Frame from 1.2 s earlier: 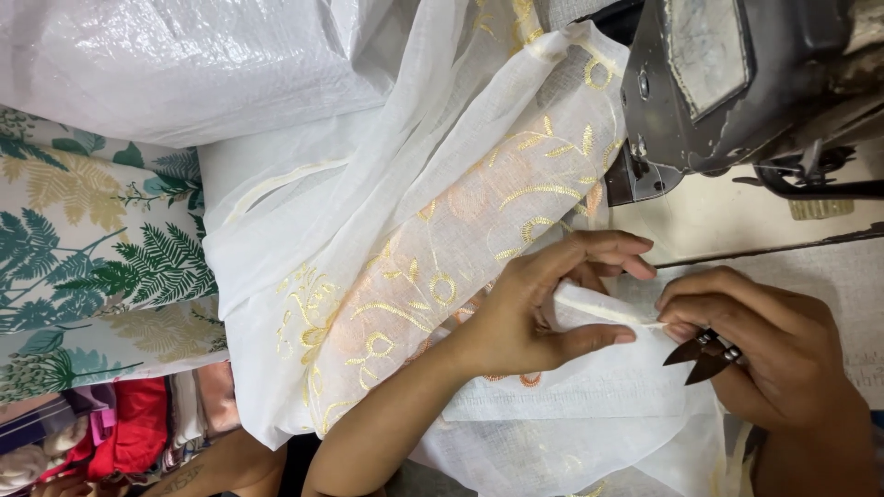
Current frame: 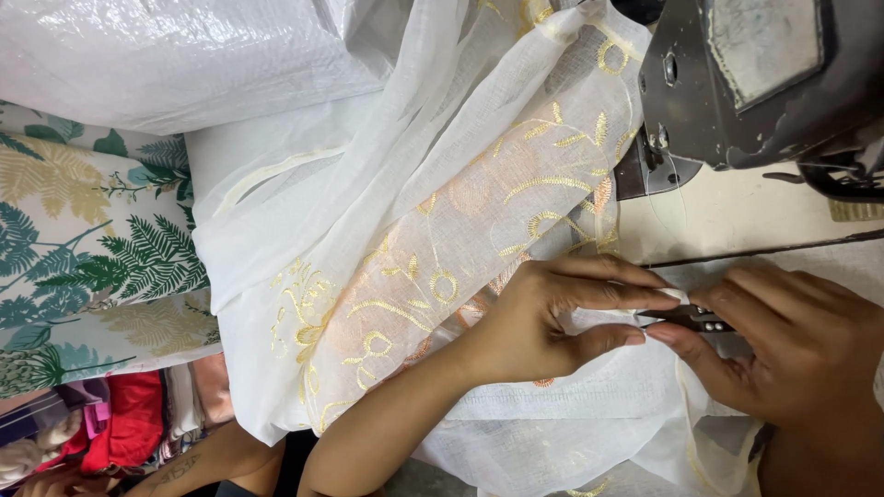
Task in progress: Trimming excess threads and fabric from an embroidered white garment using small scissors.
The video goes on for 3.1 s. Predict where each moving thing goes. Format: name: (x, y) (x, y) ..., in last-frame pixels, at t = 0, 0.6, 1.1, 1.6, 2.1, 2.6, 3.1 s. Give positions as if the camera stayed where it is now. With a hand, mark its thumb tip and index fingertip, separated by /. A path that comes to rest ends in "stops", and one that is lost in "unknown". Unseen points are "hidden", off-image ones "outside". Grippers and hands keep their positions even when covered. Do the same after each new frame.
small black thread snips: (691, 319) (690, 320) (698, 322) (705, 328) (701, 331) (750, 310) (817, 282)
sheer white embroidered garment: (615, 380) (616, 383) (617, 384) (620, 391) (619, 389) (590, 364) (590, 393)
left hand: (647, 337)/(673, 298) (650, 344)/(677, 305) (651, 346)/(681, 307) (654, 353)/(688, 315) (658, 351)/(688, 308) (629, 298)/(640, 280) (608, 312)/(620, 317)
right hand: (654, 328)/(697, 304) (651, 321)/(692, 310) (651, 322)/(708, 326) (653, 325)/(703, 325) (650, 331)/(699, 328) (731, 211)/(743, 183) (681, 324)/(677, 343)

